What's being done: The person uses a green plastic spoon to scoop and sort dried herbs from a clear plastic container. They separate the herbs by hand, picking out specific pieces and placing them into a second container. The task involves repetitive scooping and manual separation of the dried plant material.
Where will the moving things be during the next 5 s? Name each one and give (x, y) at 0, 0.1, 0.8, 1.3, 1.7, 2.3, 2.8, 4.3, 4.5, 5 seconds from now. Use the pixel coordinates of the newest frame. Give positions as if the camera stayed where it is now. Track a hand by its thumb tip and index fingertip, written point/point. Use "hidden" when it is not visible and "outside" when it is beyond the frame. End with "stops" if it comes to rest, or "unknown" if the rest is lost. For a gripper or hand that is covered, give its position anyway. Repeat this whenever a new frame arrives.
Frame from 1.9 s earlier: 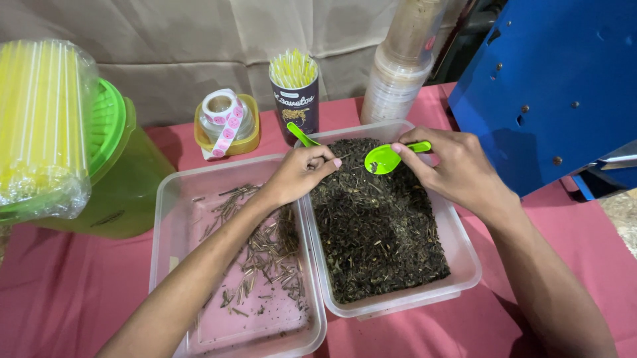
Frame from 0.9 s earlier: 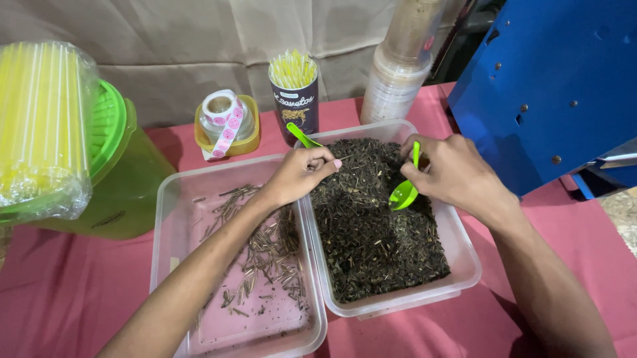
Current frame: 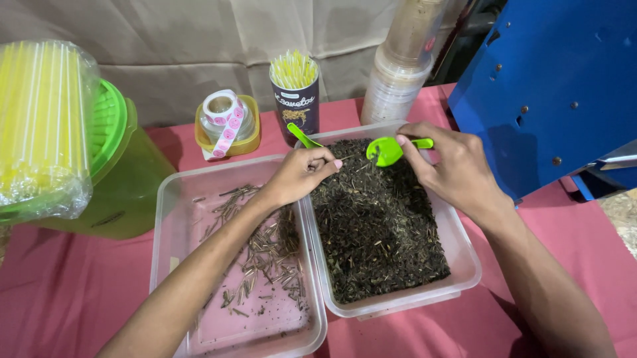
green plastic spoon: (393, 149) (390, 140) (369, 149) (370, 155) (377, 148) (371, 157) (372, 157) (299, 201) (334, 175) (387, 161)
left hand: (341, 163)/(339, 172) (340, 167)/(341, 168) (340, 168)/(341, 169) (338, 168)/(337, 176) (339, 167)/(340, 171) (338, 174)/(335, 163) (341, 183)/(347, 170) (278, 213)/(283, 208) (292, 206)/(299, 198) (322, 177)/(321, 170)
right hand: (403, 140)/(396, 134) (395, 141)/(385, 139) (379, 169)/(362, 164) (380, 152)/(370, 152) (387, 142)/(381, 141) (387, 145)/(379, 143) (386, 140)/(379, 137) (303, 190)/(295, 187) (338, 162)/(331, 157) (390, 153)/(384, 147)

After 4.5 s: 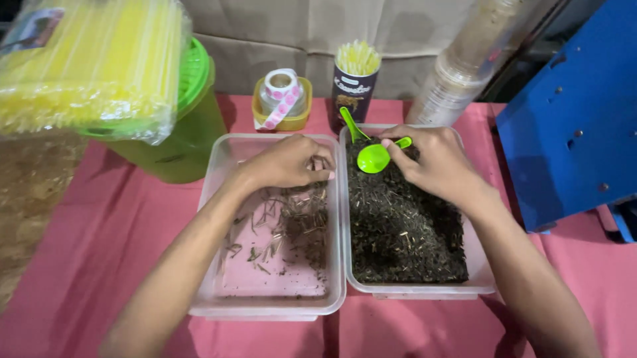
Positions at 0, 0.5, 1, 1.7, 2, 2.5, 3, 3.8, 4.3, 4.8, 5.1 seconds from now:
green plastic spoon: (379, 155) (430, 154) (428, 125) (421, 148) (424, 146) (419, 146) (419, 147) (407, 147) (368, 163) (381, 153) (403, 145)
left hand: (333, 177)/(340, 173) (360, 163)/(360, 156) (374, 160)/(372, 157) (377, 156)/(388, 156) (380, 159)/(390, 155) (379, 158)/(394, 145) (386, 167)/(399, 159) (378, 154)/(384, 149) (333, 172)/(330, 174) (344, 165)/(337, 168) (361, 156)/(353, 157)
right hand: (386, 143)/(381, 138) (435, 147)/(430, 142) (439, 122)/(434, 119) (435, 125)/(433, 141) (440, 122)/(437, 135) (434, 123)/(428, 136) (434, 123)/(428, 137) (408, 126)/(410, 138) (370, 140)/(371, 153) (384, 134)/(384, 143) (406, 123)/(410, 134)

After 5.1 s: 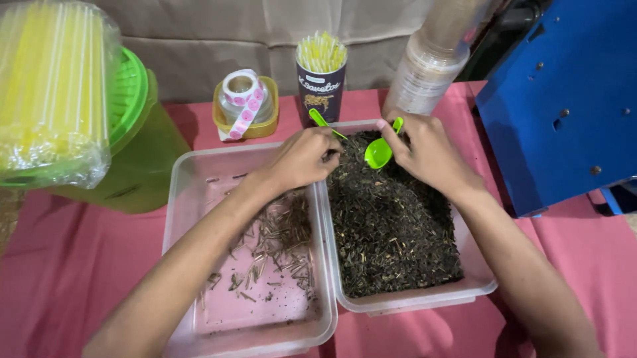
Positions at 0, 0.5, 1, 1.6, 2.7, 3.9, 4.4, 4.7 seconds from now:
green plastic spoon: (381, 148) (384, 128) (392, 119) (403, 128) (380, 129) (376, 135) stops
left hand: (338, 162)/(330, 163) (336, 160)/(343, 151) (335, 163)/(346, 156) (334, 162)/(346, 156) (333, 165)/(352, 152) (334, 162)/(348, 155) stops
right hand: (382, 125)/(387, 136) (396, 115)/(389, 120) (414, 106)/(402, 113) (414, 106)/(416, 123) (385, 125)/(383, 131) (385, 128)/(388, 136) stops

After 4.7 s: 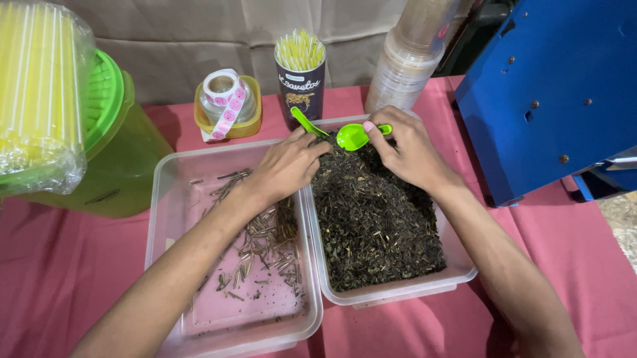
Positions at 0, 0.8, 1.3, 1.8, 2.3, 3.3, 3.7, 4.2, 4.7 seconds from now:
green plastic spoon: (359, 135) (349, 145) (351, 157) (376, 124) (372, 125) (366, 134) (365, 137) stops
left hand: (315, 161)/(329, 150) (320, 161)/(326, 153) (311, 155)/(320, 147) (315, 154)/(320, 143) (322, 160)/(342, 140) (322, 163)/(345, 150) (324, 167)/(336, 159) (328, 167)/(343, 155) (332, 164)/(337, 152)
right hand: (364, 126)/(370, 134) (358, 136)/(355, 142) (357, 137)/(355, 148) (414, 96)/(395, 111) (399, 101)/(385, 117) (386, 109)/(375, 125) stops

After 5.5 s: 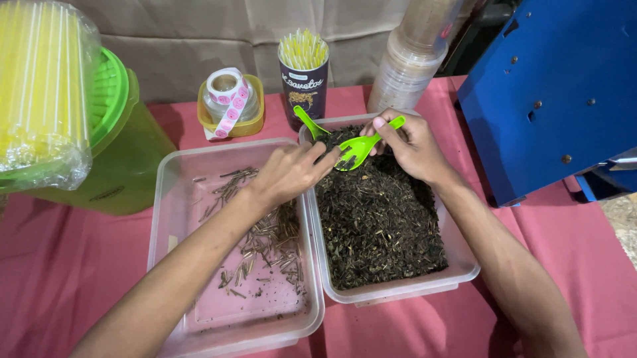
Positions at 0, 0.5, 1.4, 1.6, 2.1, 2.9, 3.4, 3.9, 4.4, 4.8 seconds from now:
left hand: (328, 164)/(335, 153) (327, 164)/(334, 154) (332, 168)/(332, 162) (332, 167)/(334, 163) (328, 166)/(342, 152) (346, 183)/(350, 158) (346, 185)/(348, 157) (341, 171)/(349, 158) (334, 171)/(346, 162) (328, 170)/(344, 164)

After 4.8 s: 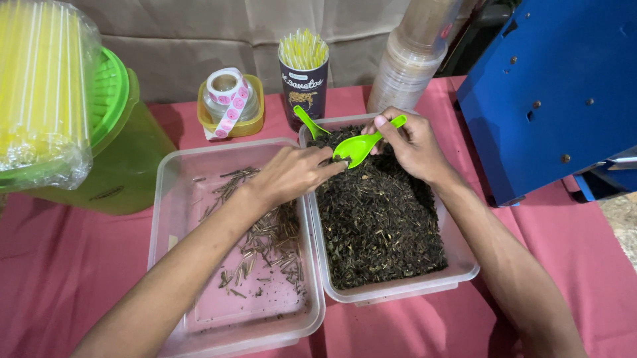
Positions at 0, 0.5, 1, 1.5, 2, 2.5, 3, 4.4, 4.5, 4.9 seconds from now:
left hand: (328, 169)/(344, 163) (326, 172)/(344, 166) (342, 179)/(342, 162) (344, 177)/(344, 159) (342, 178)/(343, 164) (341, 176)/(345, 161) (340, 174)/(341, 160) (329, 170)/(348, 161) (328, 171)/(348, 161) (340, 173)/(350, 165)

